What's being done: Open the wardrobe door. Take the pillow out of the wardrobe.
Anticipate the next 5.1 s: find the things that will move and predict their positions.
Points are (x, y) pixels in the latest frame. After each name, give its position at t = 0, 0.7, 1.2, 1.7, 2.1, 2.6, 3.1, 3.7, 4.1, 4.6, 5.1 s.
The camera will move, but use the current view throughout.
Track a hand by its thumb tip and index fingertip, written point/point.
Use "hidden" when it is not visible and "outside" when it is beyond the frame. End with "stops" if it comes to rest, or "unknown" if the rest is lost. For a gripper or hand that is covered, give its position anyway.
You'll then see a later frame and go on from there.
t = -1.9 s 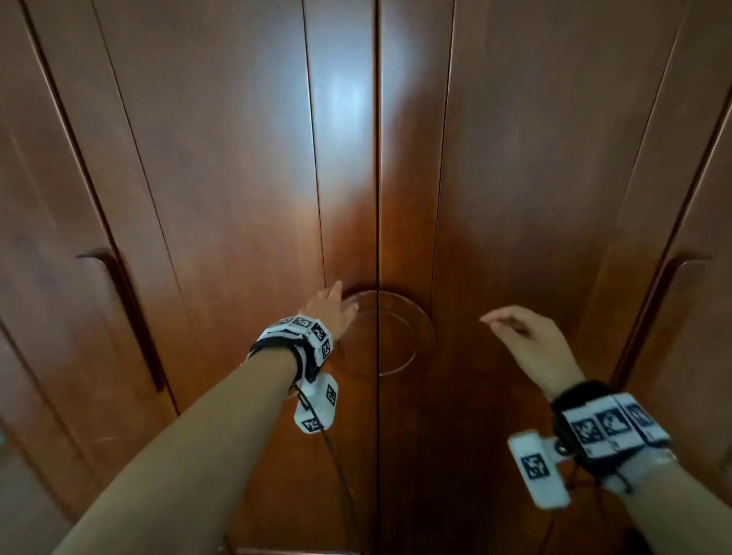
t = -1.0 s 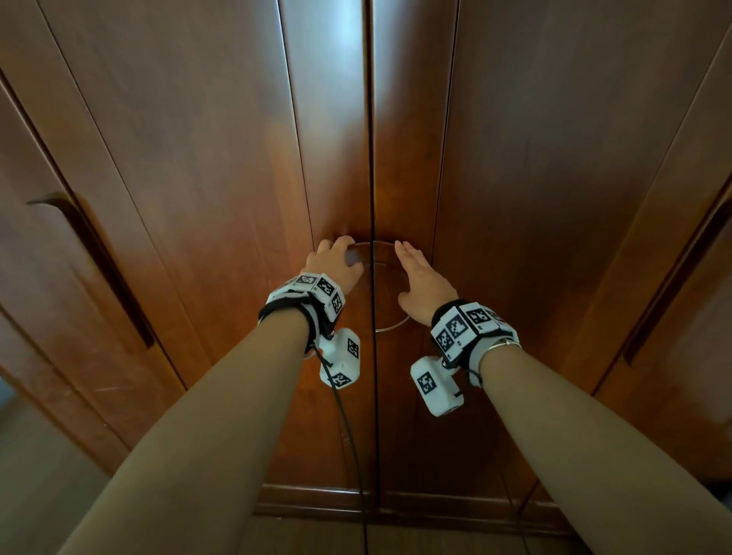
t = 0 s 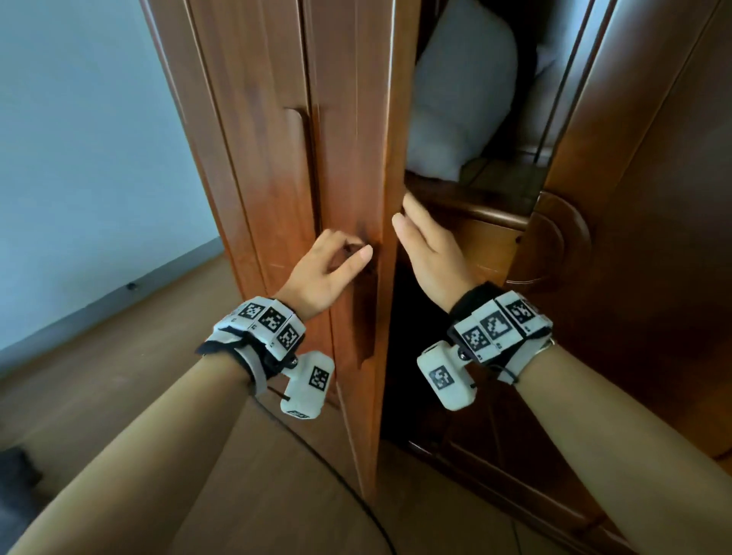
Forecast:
brown wooden wardrobe door: (357, 183) (232, 210) (222, 201) (238, 164) stops
white pillow with navy stripe: (457, 92) (457, 92) (457, 92) (457, 92) (457, 92) (457, 92) (450, 92) (448, 104) (441, 97) (424, 149) (425, 170)
left hand: (369, 251)/(365, 252) (167, 243)/(149, 241) (129, 225)/(106, 222) (142, 170)/(137, 170) (299, 163)/(302, 165) (357, 108)/(359, 113) (412, 89)/(398, 93) (421, 112)/(405, 120) (406, 66)/(401, 97) (376, 80)/(389, 102) (359, 127)/(371, 124)
right hand: (400, 219)/(396, 188) (258, 252)/(214, 215) (278, 252)/(237, 226) (350, 237)/(318, 212) (436, 209)/(415, 194) (438, 141)/(428, 132) (449, 121)/(457, 131) (443, 133)/(439, 141) (443, 120)/(439, 127) (438, 135)/(450, 134) (443, 184)/(457, 164)

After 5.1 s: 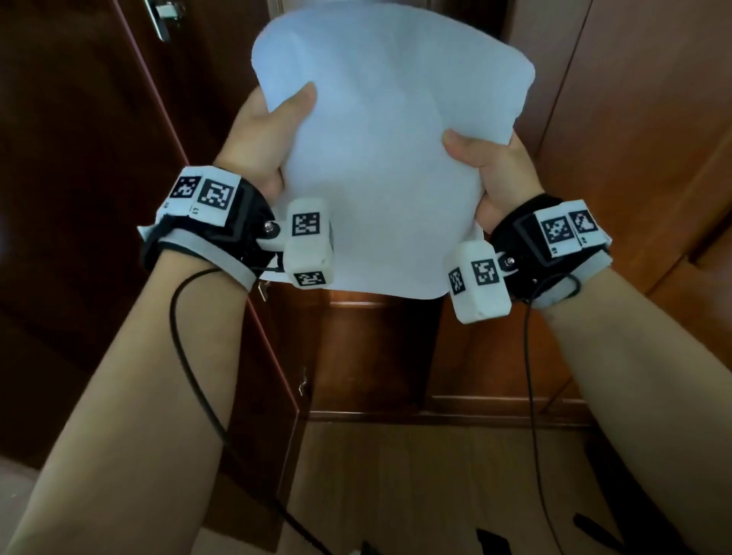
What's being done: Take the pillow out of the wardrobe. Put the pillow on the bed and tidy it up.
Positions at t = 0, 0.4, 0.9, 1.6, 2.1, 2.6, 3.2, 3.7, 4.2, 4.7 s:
white pillow with navy stripe: (387, 137) (377, 181) (313, 231) (569, 397) outside outside outside hidden hidden outside
left hand: (310, 94)/(316, 88) (285, 167)/(270, 129) (194, 229)/(197, 197) (461, 356)/(474, 314) outside outside outside outside outside outside
right hand: (440, 146)/(446, 119) (456, 197)/(463, 156) (337, 264)/(345, 223) (648, 506)/(686, 467) outside outside outside unknown

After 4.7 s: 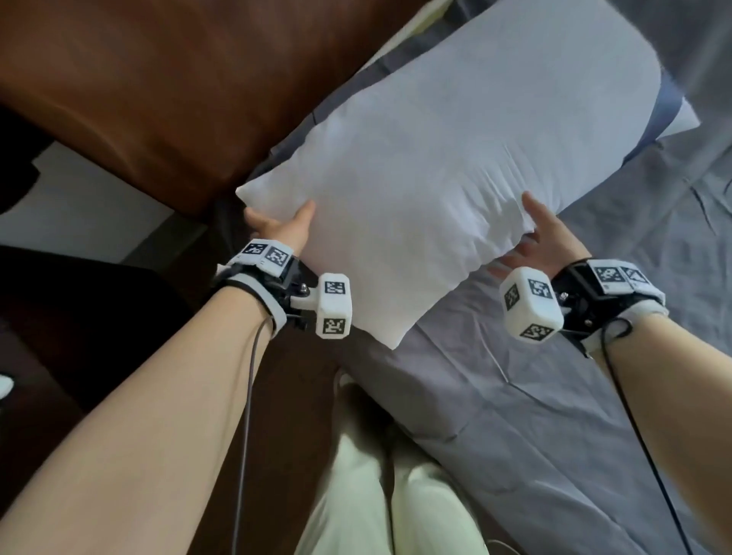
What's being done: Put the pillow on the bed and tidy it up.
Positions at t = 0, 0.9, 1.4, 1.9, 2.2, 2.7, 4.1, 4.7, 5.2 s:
white pillow with navy stripe: (469, 155) (494, 142) (508, 131) (495, 147) (494, 141) (488, 145) (478, 121) (471, 122) (469, 123)
left hand: (321, 195)/(253, 204) (362, 131)/(342, 117) (375, 70)/(376, 71) (378, 91)/(359, 103) (375, 87)/(370, 107) (378, 85)/(368, 103) (357, 131)/(335, 129) (360, 128)/(363, 104) (328, 162)/(304, 158)
right hand: (519, 198)/(498, 236) (514, 173)/(511, 202) (548, 172)/(555, 169) (546, 182)/(548, 174) (546, 179)/(549, 167) (542, 175)/(547, 165) (494, 167)/(500, 161) (474, 166)/(497, 202) (461, 190)/(472, 225)

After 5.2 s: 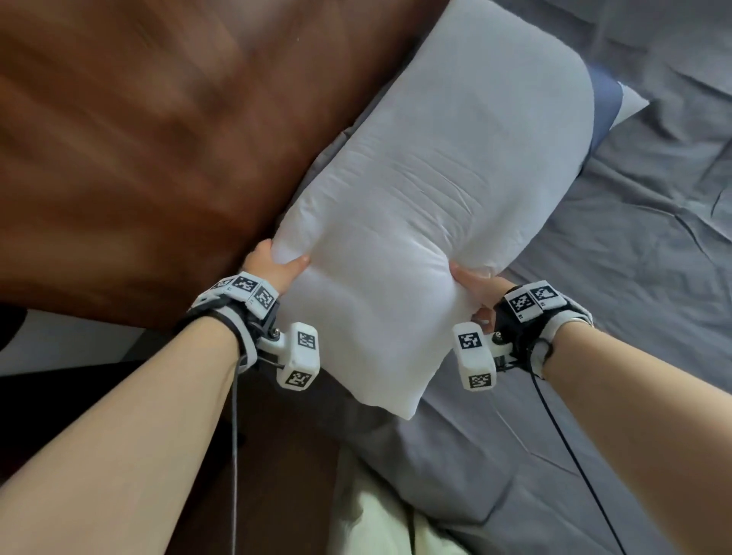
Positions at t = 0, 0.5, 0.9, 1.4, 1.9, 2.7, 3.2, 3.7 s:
white pillow with navy stripe: (440, 200) (433, 210) (434, 210) (432, 215) (425, 219) (414, 229) (400, 225) (399, 236)
left hand: (307, 257)/(284, 252) (281, 300)/(265, 320) (307, 326)/(285, 319) (250, 325)/(247, 323) (252, 328)/(248, 329) (237, 311)/(243, 313) (239, 328)/(235, 325) (242, 336)/(240, 334)
right hand: (445, 265)/(463, 293) (426, 319)/(437, 319) (457, 320)/(471, 318) (445, 315)/(461, 318) (443, 315)/(462, 318) (423, 329)/(434, 330) (405, 326)/(422, 322) (415, 333)/(472, 306)

